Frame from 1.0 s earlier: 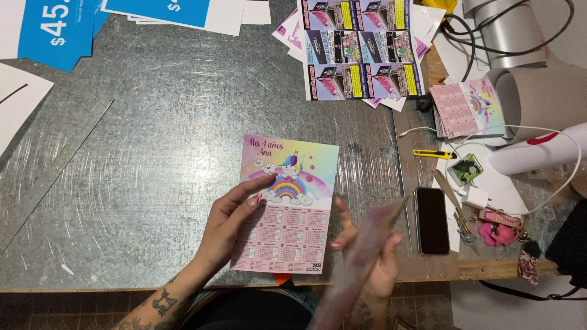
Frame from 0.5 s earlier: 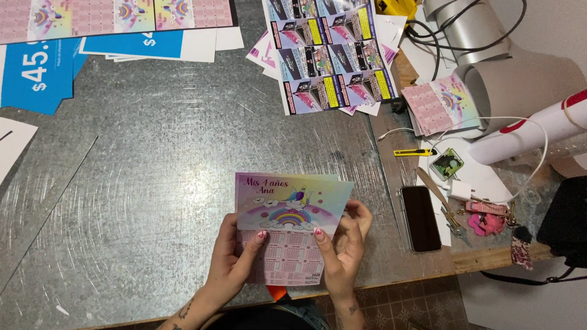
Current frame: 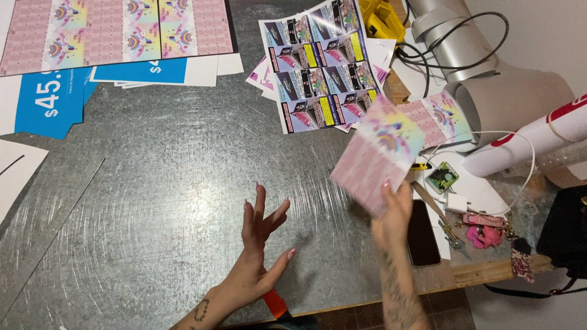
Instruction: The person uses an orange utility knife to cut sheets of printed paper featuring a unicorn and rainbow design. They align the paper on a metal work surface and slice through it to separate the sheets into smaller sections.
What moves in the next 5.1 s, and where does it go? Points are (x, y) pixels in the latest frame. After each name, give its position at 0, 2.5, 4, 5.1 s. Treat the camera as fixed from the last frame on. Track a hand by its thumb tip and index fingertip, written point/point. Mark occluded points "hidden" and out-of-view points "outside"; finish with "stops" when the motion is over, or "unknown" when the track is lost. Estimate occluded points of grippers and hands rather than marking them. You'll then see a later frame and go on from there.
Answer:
large unicorn calendar sheet: (115, 30) (31, 19) (149, 169) (208, 161)
long metal ruler: (57, 234) (57, 234) (57, 234) (4, 192)
left hand: (293, 250)/(250, 205) outside/(22, 174) (120, 232)/(113, 185) (13, 207)/(21, 211)
right hand: (385, 182)/(389, 176) outside (176, 191)/(141, 153) (192, 190)/(173, 177)

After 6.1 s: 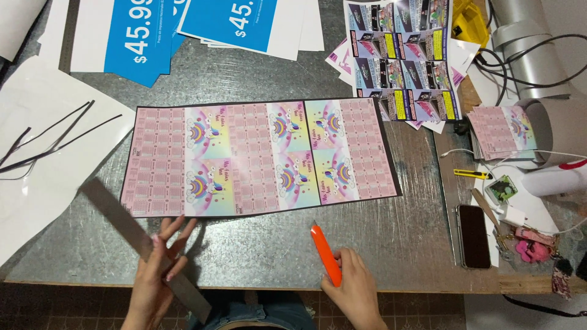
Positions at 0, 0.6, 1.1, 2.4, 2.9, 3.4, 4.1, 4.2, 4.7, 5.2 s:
large unicorn calendar sheet: (261, 158) (260, 151) (257, 147) (264, 187) stops
long metal ruler: (147, 249) (179, 202) (129, 201) (290, 197) (299, 171) (275, 167) (296, 192) (295, 196) (301, 194) (305, 194)
orange utility knife: (326, 255) (359, 220) (428, 178) (394, 274) (378, 293) (412, 306) outside outside (308, 325) (300, 318)
left hand: (157, 235)/(169, 213) (186, 196)/(181, 171) (137, 193)/(139, 167) (295, 185)/(297, 174) (305, 176)/(306, 164) (301, 171)/(299, 146) (307, 181)/(296, 144) (302, 190)/(294, 148) (299, 211)/(306, 161) (301, 207)/(306, 152)
right hand: (326, 277)/(335, 261) (343, 216)/(340, 197) (394, 171)/(398, 169) (387, 272)/(378, 273) (366, 290)/(365, 290) (385, 287)/(394, 299) (336, 318)/outside (321, 313)/(331, 328) (289, 296)/(291, 275) (286, 292)/(288, 270)

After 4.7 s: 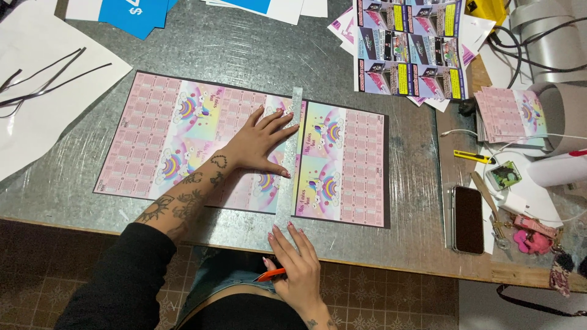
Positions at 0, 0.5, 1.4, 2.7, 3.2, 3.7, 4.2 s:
left hand: (286, 177)/(298, 127) (288, 174)/(299, 119) (292, 167)/(299, 115) (287, 178)/(299, 114) stops

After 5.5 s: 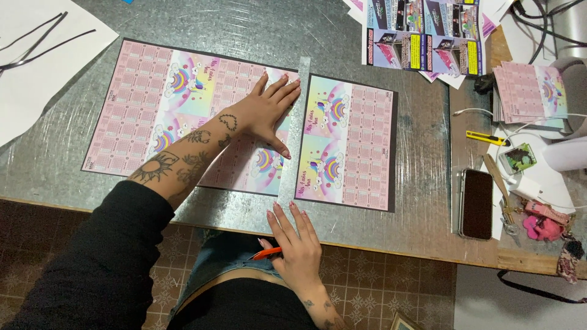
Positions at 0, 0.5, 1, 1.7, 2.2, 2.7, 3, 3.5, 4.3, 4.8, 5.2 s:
orange utility knife: (267, 253) (268, 252) (268, 252) (325, 97) (318, 79) (315, 82) (314, 84) (306, 114) (301, 173) (299, 198) (298, 214)
left hand: (286, 159)/(300, 88) (287, 163)/(301, 89) (289, 163)/(302, 89) (286, 145)/(305, 90) (292, 115)/(302, 89) (292, 114)/(301, 88) (292, 115)/(300, 89) (300, 118)/(305, 94) (294, 137)/(307, 102) stops
right hand: (260, 238)/(267, 214) (259, 239)/(268, 212) (263, 237)/(269, 213) (326, 109)/(332, 93) (317, 95)/(321, 77) (315, 94)/(318, 79) (314, 95)/(317, 80) (307, 128)/(311, 111) (302, 193)/(307, 168) (296, 222)/(304, 197) (295, 235)/(304, 212)

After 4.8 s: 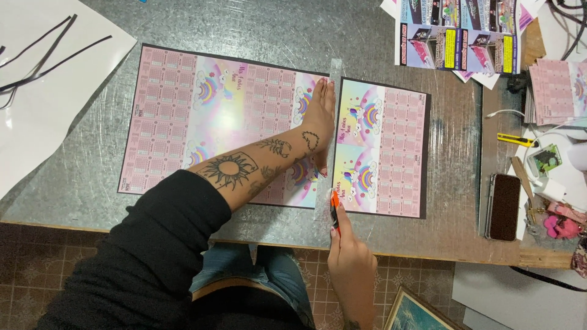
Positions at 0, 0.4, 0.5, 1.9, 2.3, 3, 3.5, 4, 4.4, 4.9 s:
orange utility knife: (335, 210) (335, 225) (334, 230) (349, 92) (347, 93) (344, 116) (341, 147) (335, 195) (335, 234) (392, 181)
left hand: (315, 146)/(332, 106) (317, 143)/(335, 103) (318, 147)/(334, 109) (328, 125)/(337, 96) (327, 129)/(335, 103) (322, 135)/(334, 104) (322, 136)/(334, 103) (312, 159)/(328, 111) (316, 155)/(333, 111) (317, 137)/(335, 100)
right hand: (334, 234)/(339, 208) (334, 248)/(339, 222) (334, 252)/(340, 226) (349, 107)/(354, 89) (348, 106)/(352, 89) (345, 132)/(348, 112) (343, 165)/(346, 144) (335, 218)/(341, 193) (335, 258)/(341, 229) (389, 195)/(401, 172)

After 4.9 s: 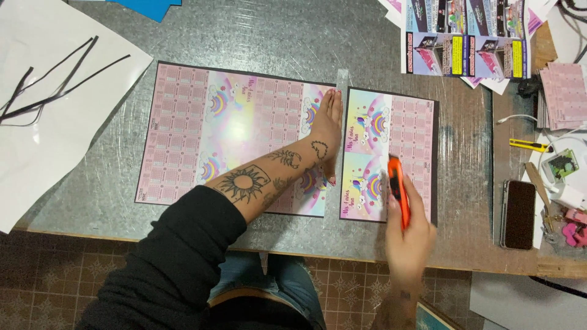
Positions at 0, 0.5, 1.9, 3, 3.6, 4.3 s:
long metal ruler: (337, 151) (340, 150) (339, 151) (333, 152) (290, 150) (291, 143)
orange utility knife: (399, 190) (358, 101) (344, 177) (356, 254) (364, 246) (388, 268)
left hand: (324, 145)/(341, 109) (334, 136)/(342, 105) (325, 153)/(340, 113) (323, 181)/(359, 109) (301, 196)/(309, 140) (373, 175)/(372, 151)
right hand: (395, 204)/(407, 180) (357, 115)/(362, 95) (346, 198)/(350, 173) (358, 274)/(364, 242) (361, 264)/(365, 240) (380, 275)/(397, 257)

